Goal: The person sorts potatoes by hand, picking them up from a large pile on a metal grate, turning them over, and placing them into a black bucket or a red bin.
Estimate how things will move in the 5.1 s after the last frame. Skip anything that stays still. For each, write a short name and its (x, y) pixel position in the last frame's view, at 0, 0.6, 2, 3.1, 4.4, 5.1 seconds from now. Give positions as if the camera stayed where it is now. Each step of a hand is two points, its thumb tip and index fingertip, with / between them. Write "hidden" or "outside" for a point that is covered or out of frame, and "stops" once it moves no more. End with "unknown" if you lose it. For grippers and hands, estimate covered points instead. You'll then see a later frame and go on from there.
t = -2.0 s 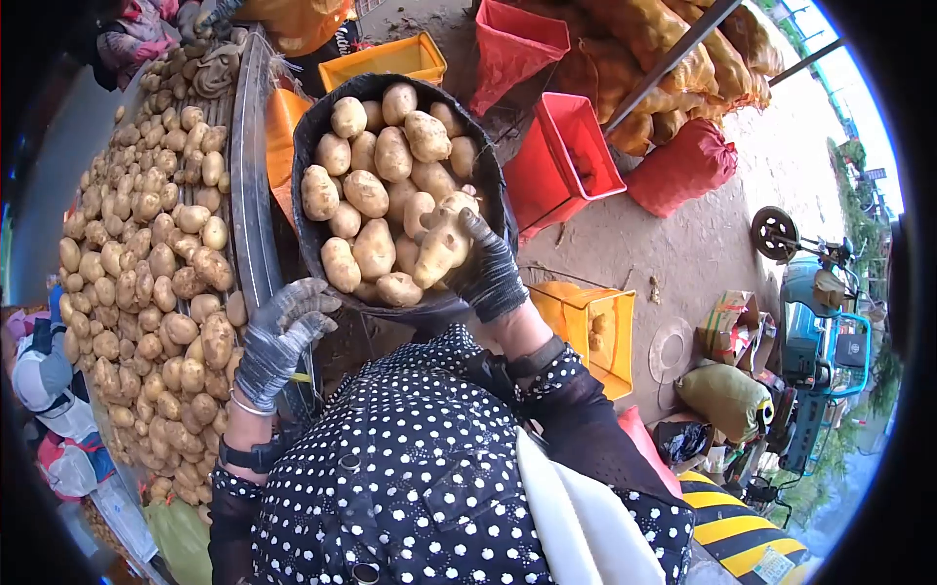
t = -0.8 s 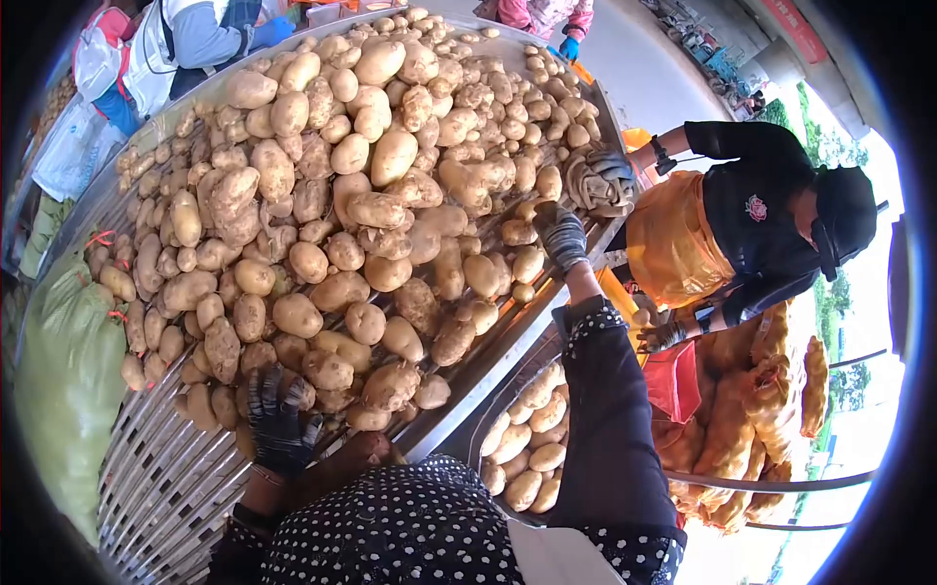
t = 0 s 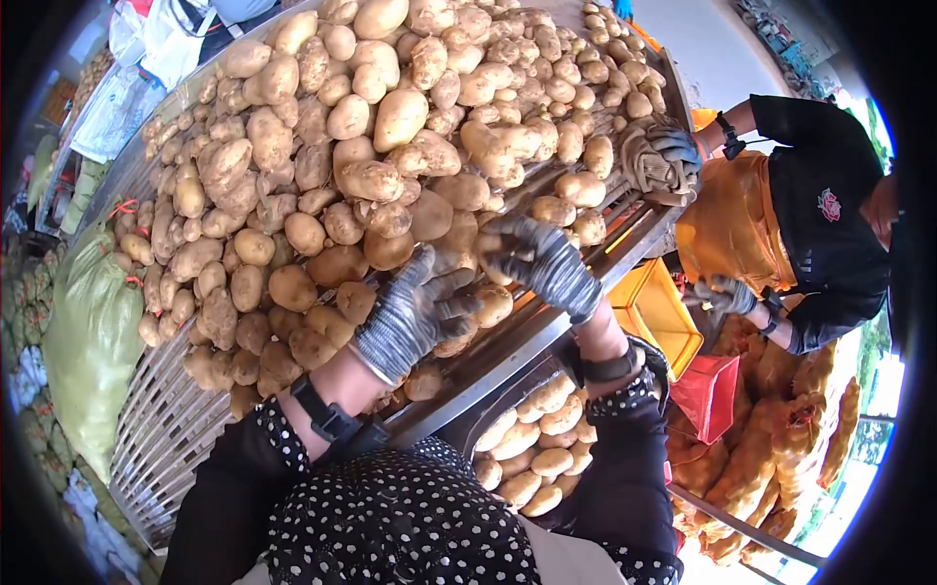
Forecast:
long knobby potato: (457, 241) (457, 241) (457, 241) (453, 329) (492, 469) (642, 538)
broad muddy potato: (419, 286) (419, 286) (353, 343) (336, 312) (448, 419) (632, 536)
left hand: (433, 254)/(458, 265) (388, 308)/(399, 307) (307, 323)/(364, 326) (263, 302)/(333, 297) (440, 449)/(461, 419) (369, 426)/(395, 417)
right hand: (490, 263)/(490, 230) (476, 214)/(490, 188) (409, 353)/(423, 316) (488, 339)/(450, 296) (548, 464)/(490, 436) (657, 549)/(651, 527)

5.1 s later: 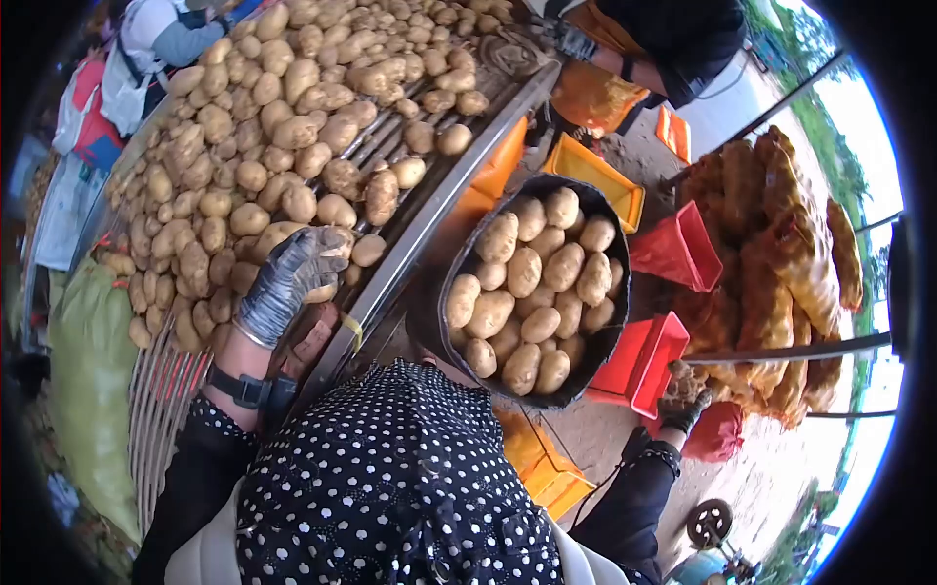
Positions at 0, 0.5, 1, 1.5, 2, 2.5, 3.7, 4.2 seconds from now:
large oblong potato: hidden (325, 251) (325, 251) (320, 263) (297, 249) (289, 249) (304, 202) (367, 217)
rough dirt-crusted potato: (341, 177) (341, 177) (341, 177) (341, 177) (341, 177) (333, 176) (335, 219) (394, 257)
left hand: (309, 238)/(334, 238) (230, 298)/(233, 292) (246, 268)/(244, 252) (292, 231)/(304, 219) (254, 222)/(273, 209) (251, 237)/(259, 211) (259, 186)/(277, 167) (276, 237)/(292, 225)
right hand: (706, 387)/(687, 370) (476, 190)/(479, 181) (378, 196)/(377, 163) (337, 188)/(335, 157) (405, 174)/(392, 147) (337, 189)/(345, 154) (347, 167)/(322, 175) (408, 199)/(369, 201)

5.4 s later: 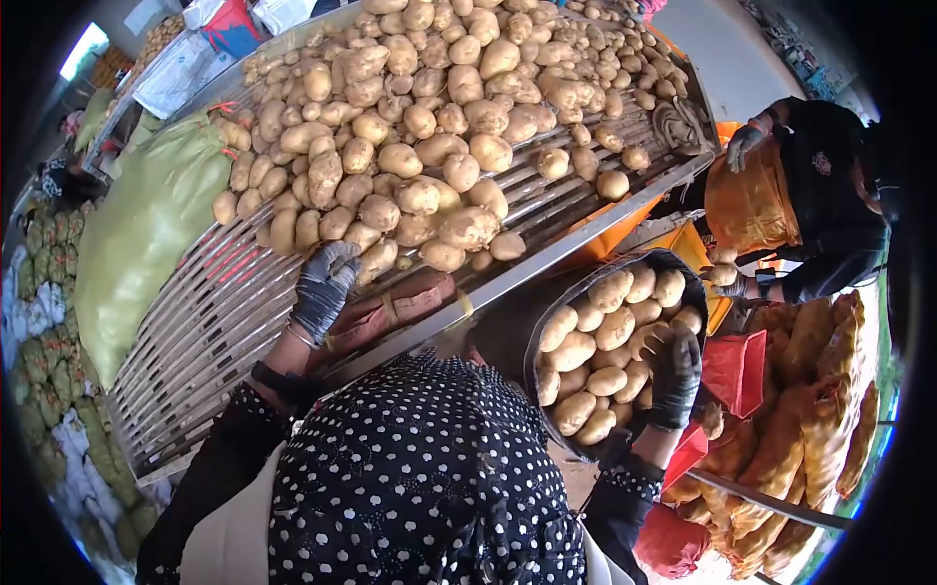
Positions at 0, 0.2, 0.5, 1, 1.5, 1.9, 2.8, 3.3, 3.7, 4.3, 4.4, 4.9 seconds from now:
oval brown potato: hidden hidden hidden hidden (320, 193) (320, 193) (320, 193) (320, 193) (320, 193) (320, 193) (320, 193) (347, 189)
smooth oval potato: (284, 231) (284, 231) (284, 231) (284, 231) (284, 231) (284, 231) (284, 231) (301, 234) (377, 274) (415, 272) (419, 273) (399, 267)
left hand: (359, 264)/(359, 251) (333, 279)/(327, 262) (315, 283)/(290, 254) (351, 285)/(328, 238) (406, 272)/(397, 219) (410, 272)/(400, 221) (419, 261)/(428, 226) (318, 245)/(287, 218) (375, 297)/(379, 254) (410, 285)/(416, 253) (415, 286)/(421, 255) (385, 234)/(393, 219)
right hand: (680, 345)/(672, 325) (537, 276)/(540, 245) (472, 234)/(466, 191) (570, 158)/(545, 166) (555, 159)/(540, 165) (469, 230)/(482, 200) (591, 155)/(570, 152) (504, 246)/(501, 203) (501, 196)/(507, 159) (475, 254)/(476, 214) (476, 254)/(477, 214) (491, 252)/(497, 215)

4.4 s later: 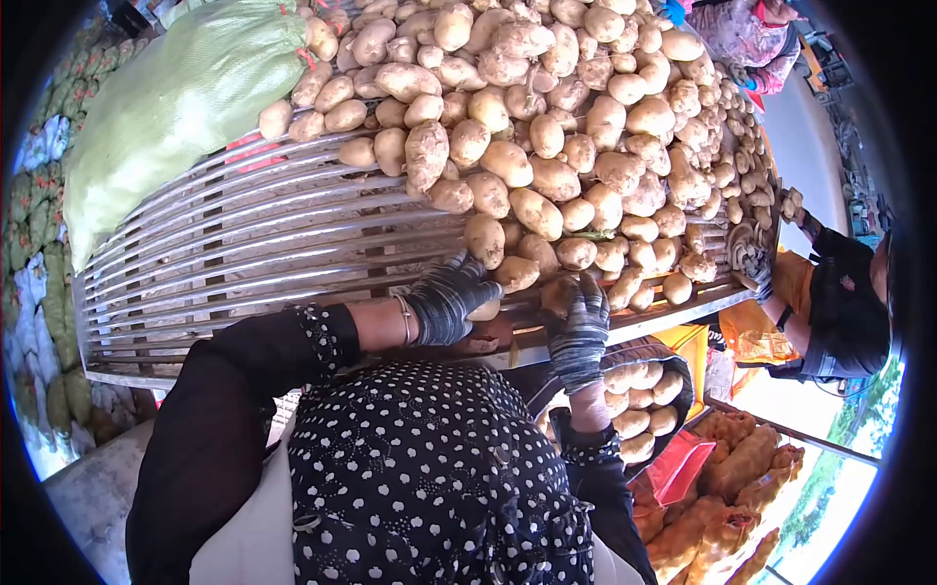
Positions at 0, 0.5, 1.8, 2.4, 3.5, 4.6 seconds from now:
oval brown potato: (485, 238) (490, 240) (572, 315) (576, 309) (583, 324) (610, 368)
long scuffed potato: (426, 154) (426, 154) (449, 170) (575, 192) stops
smooth oval potato: (482, 306) (464, 291) stops
left hand: (473, 320)/(493, 290) (471, 259)/(486, 244) (453, 150)/(463, 139) (437, 217)/(444, 178) (430, 193)/(455, 175) (466, 256)/(476, 240)
right hand: (545, 313)/(568, 278) (560, 317)/(585, 287) (600, 288)/(579, 280) (600, 285)/(580, 268) (603, 295)/(583, 278) (672, 348)/(654, 318)

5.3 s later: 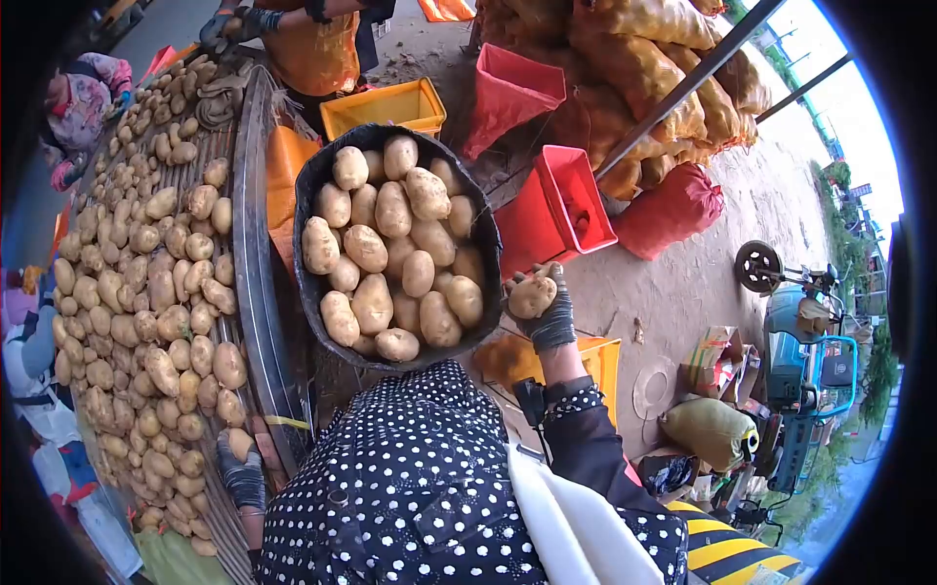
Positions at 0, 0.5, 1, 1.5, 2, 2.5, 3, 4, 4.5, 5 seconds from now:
small round yellowish potato: (148, 423) (148, 423) (148, 423) (148, 423) (148, 421) (154, 395) (216, 373) hidden hidden hidden
large smooth round potato: (169, 412) (169, 412) (169, 412) (169, 412) (169, 412) (169, 412) (169, 412) (200, 446) stops
left hand: (250, 447)/(225, 431) (255, 450)/(228, 436) (235, 453)/(218, 439) (170, 462)/(159, 456) (150, 427)/(136, 421) (155, 425)/(154, 407) (152, 432)/(145, 429) (170, 449)/(180, 431) (176, 438)/(182, 433) (182, 435)/(188, 433)
right hand: (560, 264)/(537, 266) (606, 187)/(588, 196) (267, 279)/(262, 271) (223, 356)/(201, 323) (201, 345)/(203, 334) (150, 415)/(146, 387) (183, 357)/(199, 366) (167, 414)/(149, 400) (208, 256)/(175, 241) (162, 176)/(153, 165)

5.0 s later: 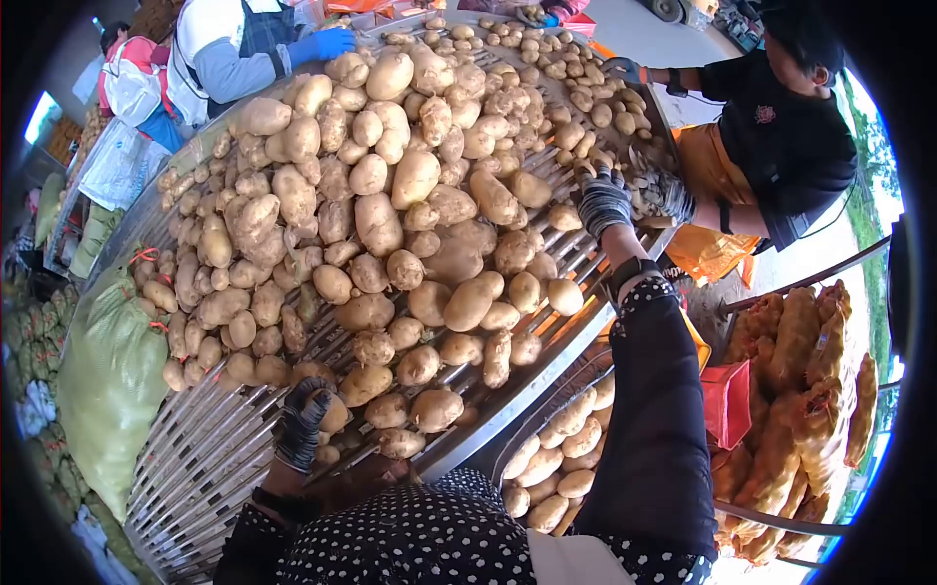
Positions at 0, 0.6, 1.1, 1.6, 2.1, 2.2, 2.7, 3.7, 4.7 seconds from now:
large smooth round potato: (328, 409) (328, 409) (329, 412) (331, 413) (332, 412) (329, 413) (361, 442) (536, 505) (422, 402)
slender mottled potato: (496, 358) (496, 358) (496, 358) (496, 358) (496, 358) (496, 358) (486, 414) (532, 483) hidden
left hand: (325, 395)/(327, 391) (323, 391)/(332, 391) (327, 397)/(331, 394) (330, 403)/(330, 395) (328, 401)/(330, 394) (323, 405)/(326, 394) (301, 421)/(356, 414) (502, 512)/(513, 502) (415, 414)/(437, 401)
right hand: (574, 194)/(578, 169) (578, 234)/(576, 202) (501, 290)/(508, 247) (429, 257)/(418, 242) (453, 346)/(460, 293) (449, 386)/(462, 318) (467, 463)/(449, 455) (569, 536)/(520, 505) (667, 508)/(669, 498)

